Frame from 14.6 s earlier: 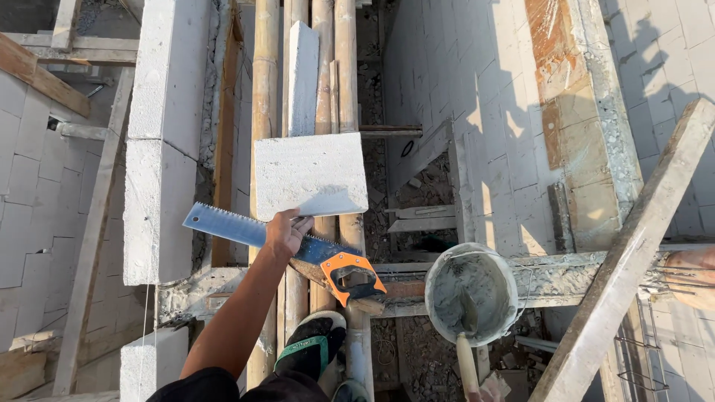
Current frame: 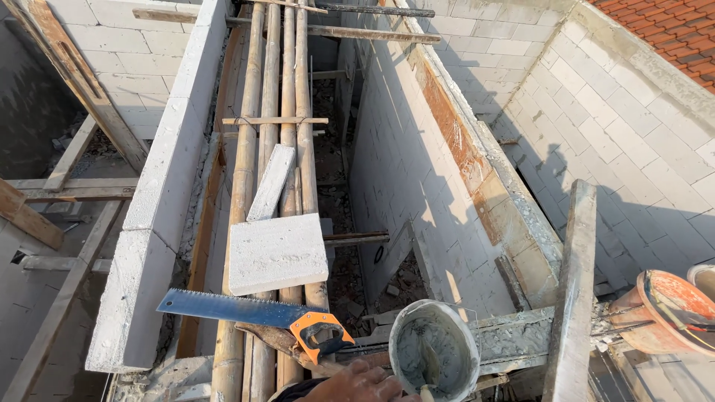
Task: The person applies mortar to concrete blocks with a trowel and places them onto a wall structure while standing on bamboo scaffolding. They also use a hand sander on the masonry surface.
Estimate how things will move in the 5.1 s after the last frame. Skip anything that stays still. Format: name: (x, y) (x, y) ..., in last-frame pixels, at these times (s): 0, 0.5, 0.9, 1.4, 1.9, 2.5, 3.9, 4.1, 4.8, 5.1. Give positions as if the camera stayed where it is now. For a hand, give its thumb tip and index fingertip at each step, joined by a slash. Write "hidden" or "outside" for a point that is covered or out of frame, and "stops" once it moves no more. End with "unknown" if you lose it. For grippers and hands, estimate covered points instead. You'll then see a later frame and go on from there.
trowel with wooden handle: (428, 381) (428, 381) (428, 381) (433, 361) (440, 326) (444, 363) (449, 352) (454, 338) (472, 341) (441, 358)
left hand: (387, 395)/(406, 384) outside outside (418, 306)/(407, 293) (423, 300)/(414, 302) (433, 308)/(429, 309) (426, 299)/(426, 300) (430, 303)/(428, 305) stops

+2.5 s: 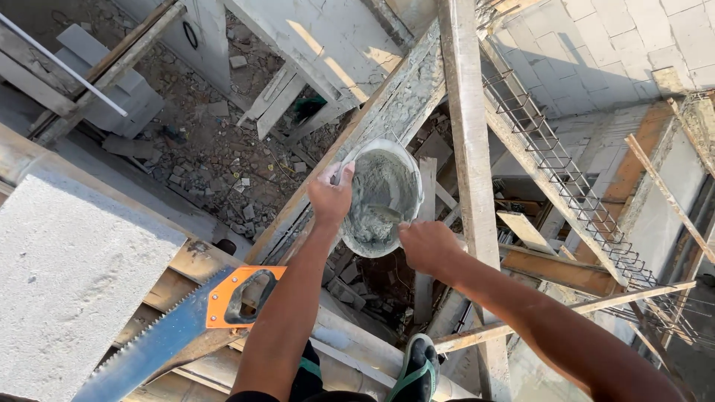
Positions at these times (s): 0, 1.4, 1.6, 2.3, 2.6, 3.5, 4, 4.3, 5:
trowel with wooden handle: (400, 222) (400, 209) (393, 186) (412, 173) (393, 218) (403, 190) (385, 187) (415, 178) (399, 220)
left hand: (350, 167)/(342, 165) (335, 161)/(333, 157) (342, 162)/(339, 159) (342, 169)/(339, 168) (338, 165)/(336, 165) (334, 166)/(329, 162) (345, 159)/(340, 158) (353, 161)/(349, 160) (350, 162)/(345, 160)
right hand: (416, 240)/(413, 227) (420, 229)/(412, 215) (398, 204)/(402, 203) (416, 196)/(419, 193) (390, 219)/(400, 230) (410, 216)/(409, 214) (400, 204)/(404, 205) (414, 188)/(420, 191) (402, 222)/(413, 224)

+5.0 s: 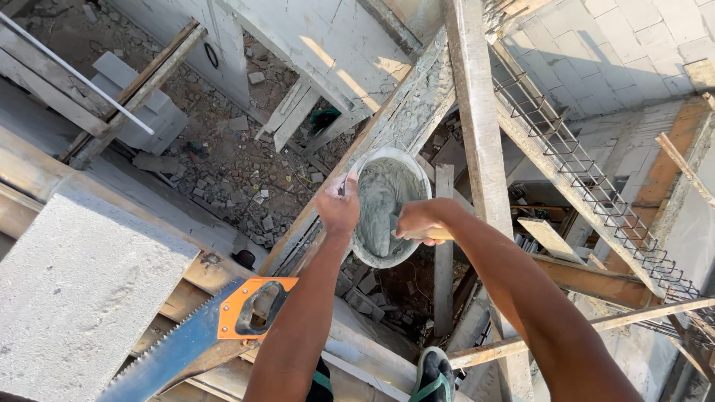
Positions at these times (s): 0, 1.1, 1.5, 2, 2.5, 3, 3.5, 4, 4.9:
white mortar bucket: (387, 208) (379, 206) (378, 201) (383, 208) (383, 206) (380, 207) (380, 209) (381, 207) (369, 191)
trowel with wooden handle: (402, 232) (399, 225) (422, 189) (413, 187) (403, 210) (402, 228) (385, 234) (399, 214) (386, 194)
left hand: (352, 174)/(348, 173) (339, 175)/(335, 171) (338, 171)/(335, 170) (349, 171)/(348, 170) (350, 174)/(347, 175) (339, 174)/(337, 175) (339, 175)/(337, 176) (335, 179)/(333, 181) (326, 179)/(323, 189)
right hand: (405, 234)/(417, 236) (415, 234)/(415, 232) (435, 209)/(437, 210) (419, 200)/(423, 198) (402, 217)/(406, 217) (413, 242)/(417, 240) (403, 243)/(402, 235) (409, 239)/(412, 233) (395, 190)/(399, 188)

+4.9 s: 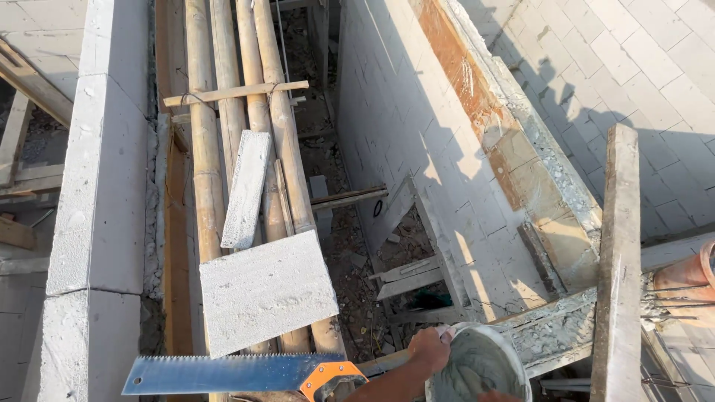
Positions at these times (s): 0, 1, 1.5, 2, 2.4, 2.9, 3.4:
white mortar bucket: (478, 371) (473, 381) (473, 377) (473, 377) (480, 392) (479, 398) (474, 392)
trowel with wooden handle: (487, 391) outside outside stops
left hand: (449, 333)/(439, 341) (433, 357)/(419, 331) (374, 400)/(374, 385) (347, 400)/(344, 391) outside (290, 314)/(257, 247) (282, 309)/(255, 246)
right hand: (499, 392)/(504, 395) outside (488, 385)/(505, 367) (502, 347)/(523, 312) (505, 354)/(520, 352) (508, 384)/outside (504, 391)/outside

